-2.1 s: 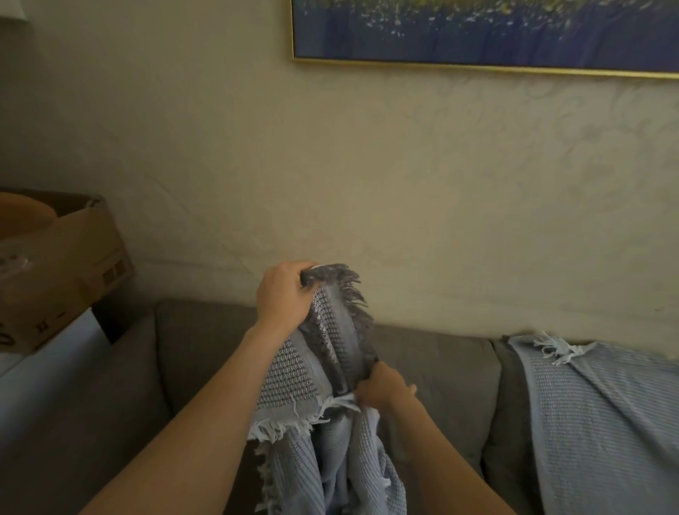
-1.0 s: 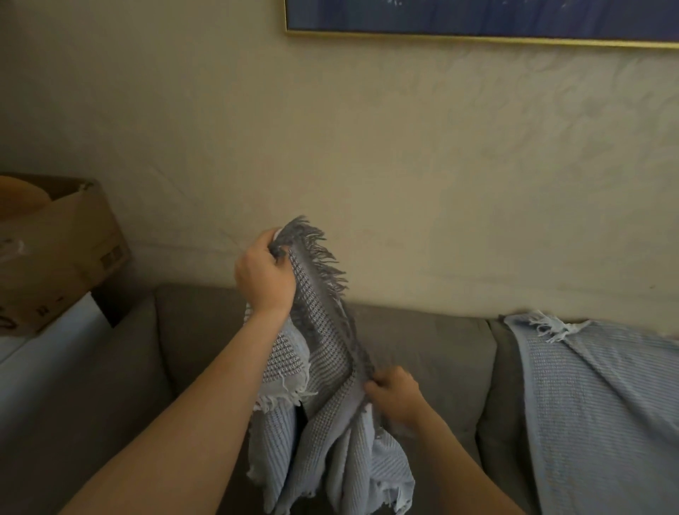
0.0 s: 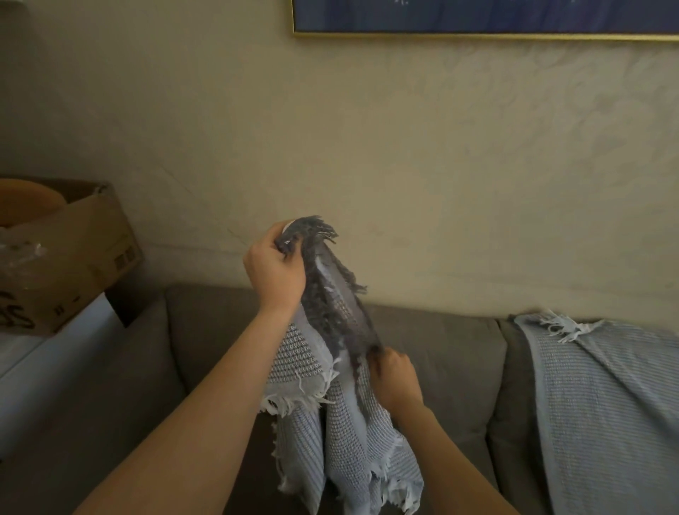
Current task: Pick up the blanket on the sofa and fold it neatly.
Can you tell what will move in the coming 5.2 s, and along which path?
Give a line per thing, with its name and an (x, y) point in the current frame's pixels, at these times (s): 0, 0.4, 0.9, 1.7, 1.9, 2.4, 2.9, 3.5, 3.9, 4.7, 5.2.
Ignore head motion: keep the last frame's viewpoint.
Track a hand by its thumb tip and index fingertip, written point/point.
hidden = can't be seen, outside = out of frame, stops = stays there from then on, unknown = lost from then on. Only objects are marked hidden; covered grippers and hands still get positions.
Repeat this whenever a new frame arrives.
gray fringed knit blanket: (333, 372) (332, 374) (332, 375) (347, 371) (344, 367) (359, 375) (365, 398) (373, 407) (366, 391) (320, 374) (330, 373)
left hand: (293, 236)/(300, 228) (297, 240)/(305, 232) (297, 241)/(305, 232) (296, 243)/(302, 247) (286, 243)/(291, 244) (283, 284)/(282, 287) (316, 379)/(313, 362) (366, 332)/(361, 331) (335, 301)/(340, 308) (279, 254)/(291, 253) (258, 252)/(266, 243)
right hand: (375, 358)/(375, 371) (366, 388)/(355, 359) (356, 381)/(365, 396) (403, 370)/(404, 357) (408, 357)/(412, 375) (446, 289)/(438, 278) (436, 272)/(426, 262) (405, 276)/(390, 259) (412, 271)/(401, 259) (339, 371)/(368, 376) (405, 342)/(405, 325)

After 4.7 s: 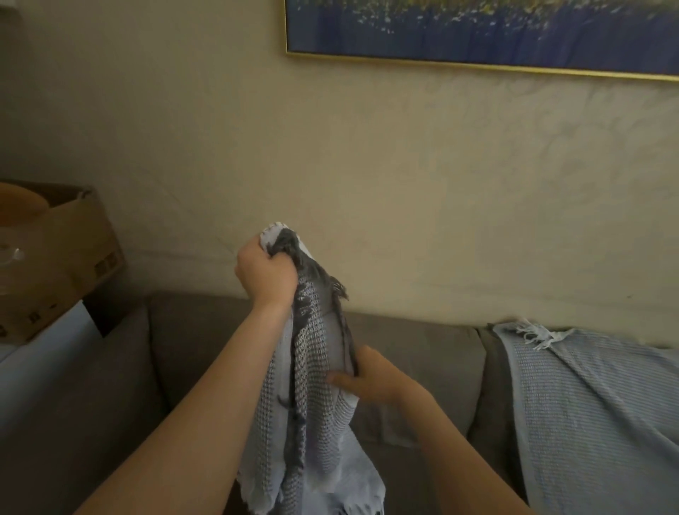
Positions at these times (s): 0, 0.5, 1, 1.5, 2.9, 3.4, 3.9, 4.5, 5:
left hand: (270, 261)/(283, 259) (250, 258)/(258, 250) (280, 258)/(292, 254) (285, 258)/(292, 260) (281, 252)/(293, 251) (290, 259)/(299, 260) (281, 264)/(287, 267) (290, 270)/(288, 271) (292, 271)/(287, 271)
right hand: (326, 375)/(354, 380) (389, 346)/(390, 330) (371, 378)/(364, 347) (340, 402)/(340, 397) (356, 437)/(339, 410) (331, 369)/(335, 365) (357, 373)/(360, 378) (360, 386)/(363, 339) (353, 389)/(345, 379)

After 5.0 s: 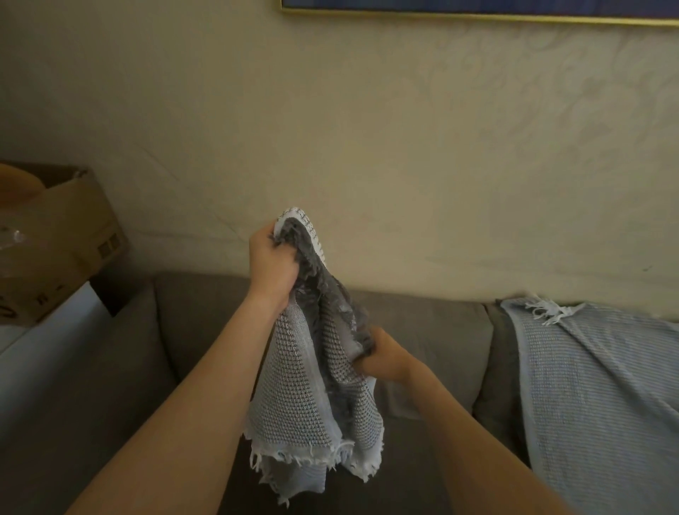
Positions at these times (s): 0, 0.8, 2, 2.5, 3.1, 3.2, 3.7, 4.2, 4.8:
gray fringed knit blanket: (316, 361) (326, 362) (335, 379) (338, 392) (341, 414) (344, 416) (360, 407) (348, 419) (343, 434)
left hand: (293, 248)/(288, 248) (272, 238)/(282, 233) (262, 244)/(273, 248) (262, 310)/(273, 317) (340, 327)/(344, 331) (332, 335)/(339, 333) (291, 357)/(299, 356) (329, 352)/(323, 365) (301, 371)/(313, 360)
right hand: (359, 367)/(351, 357) (391, 324)/(394, 335) (433, 353)/(434, 357) (436, 330)/(432, 325) (358, 350)/(363, 338) (377, 342)/(379, 340) (410, 294)/(416, 301) (357, 345)/(377, 309) (368, 352)/(384, 353)

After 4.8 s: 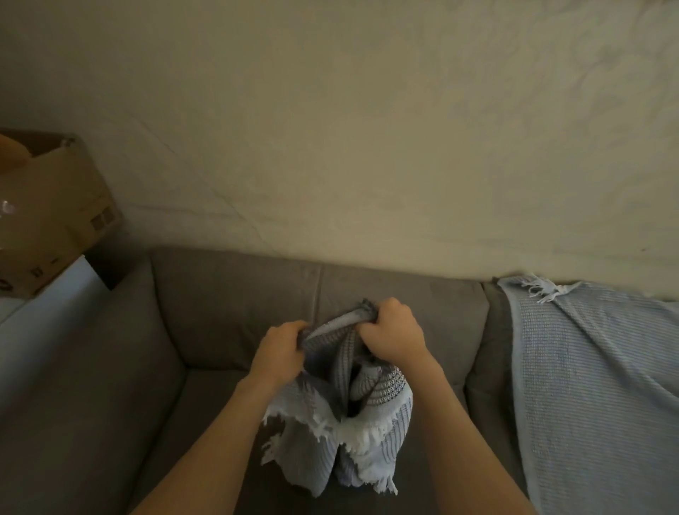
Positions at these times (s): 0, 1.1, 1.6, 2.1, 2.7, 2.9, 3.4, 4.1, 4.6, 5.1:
gray fringed knit blanket: (342, 404) (337, 385) (351, 408) (349, 416) (353, 411) (354, 407) (349, 393) (354, 399) (352, 386) (353, 386)
left hand: (300, 344)/(312, 334) (329, 299)/(337, 316) (310, 332)/(305, 341) (356, 336)/(353, 342) (357, 351)/(359, 339) (359, 340)/(361, 328) (337, 305)/(337, 301) (344, 322)/(349, 326) (317, 298)/(322, 302) (326, 307)/(329, 315)
right hand: (367, 326)/(384, 328) (393, 280)/(401, 292) (385, 319)/(394, 340) (344, 354)/(354, 360) (364, 326)/(375, 346) (370, 314)/(370, 329) (368, 316)/(367, 318) (351, 323)/(360, 319) (368, 329)/(396, 333) (386, 323)/(378, 329)

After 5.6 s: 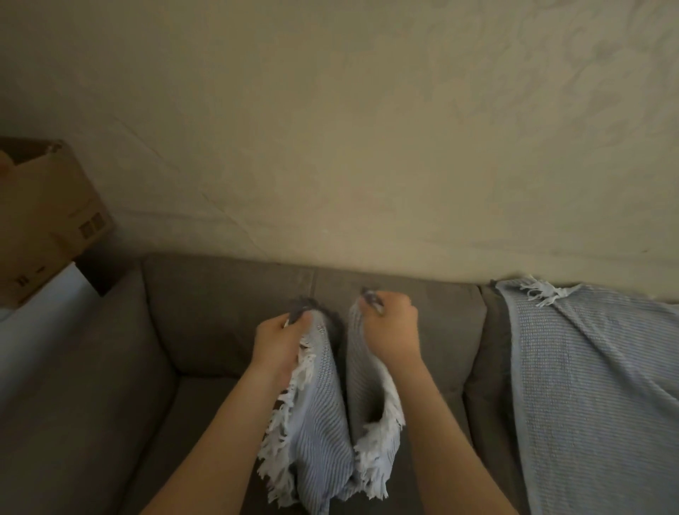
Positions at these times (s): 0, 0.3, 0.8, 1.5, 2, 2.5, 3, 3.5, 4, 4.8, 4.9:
gray fringed knit blanket: (331, 404) (325, 420) (323, 420) (320, 421) (329, 404) (356, 357) (354, 338) (329, 361) (331, 361) (324, 353) (324, 361)
left hand: (311, 315)/(314, 330) (323, 315)/(328, 335) (319, 310)/(334, 327) (321, 313)/(324, 330) (340, 340)/(347, 312) (364, 321)/(358, 309) (305, 263)/(298, 260) (292, 346)/(271, 348) (267, 283)/(261, 287) (270, 273)/(260, 261) (252, 262)/(248, 261)
right hand: (368, 301)/(374, 321) (337, 322)/(336, 329) (333, 320)/(331, 337) (327, 326)/(331, 341) (341, 317)/(325, 310) (402, 244)/(403, 224) (452, 232)/(463, 200) (428, 272)/(434, 238) (369, 286)/(388, 255) (355, 310)/(376, 314) (373, 303)/(391, 308)

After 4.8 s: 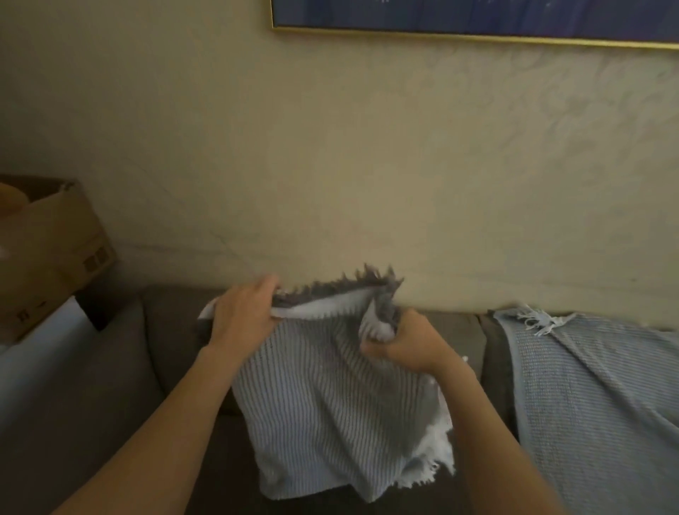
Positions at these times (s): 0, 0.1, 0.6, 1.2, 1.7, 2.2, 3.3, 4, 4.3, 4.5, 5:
gray fringed knit blanket: (334, 388) (334, 395) (334, 365) (328, 381) (339, 382) (357, 399) (338, 361) (314, 359) (322, 365) (325, 371) (321, 377)
left hand: (279, 308)/(271, 296) (262, 296)/(258, 296) (261, 269)/(259, 254) (241, 314)/(246, 314) (265, 318)/(243, 337) (282, 392)/(282, 381) (270, 273)/(275, 273) (244, 251)/(246, 240) (247, 260)/(254, 250) (254, 261)/(260, 254) (240, 264)/(244, 262)
right hand: (365, 343)/(384, 347) (381, 335)/(398, 340) (405, 298)/(411, 301) (431, 309)/(427, 320) (441, 326)/(435, 337) (403, 312)/(405, 327) (414, 318)/(414, 300) (376, 330)/(391, 337) (351, 334)/(359, 346) (361, 366)/(381, 370) (342, 367)/(373, 371)

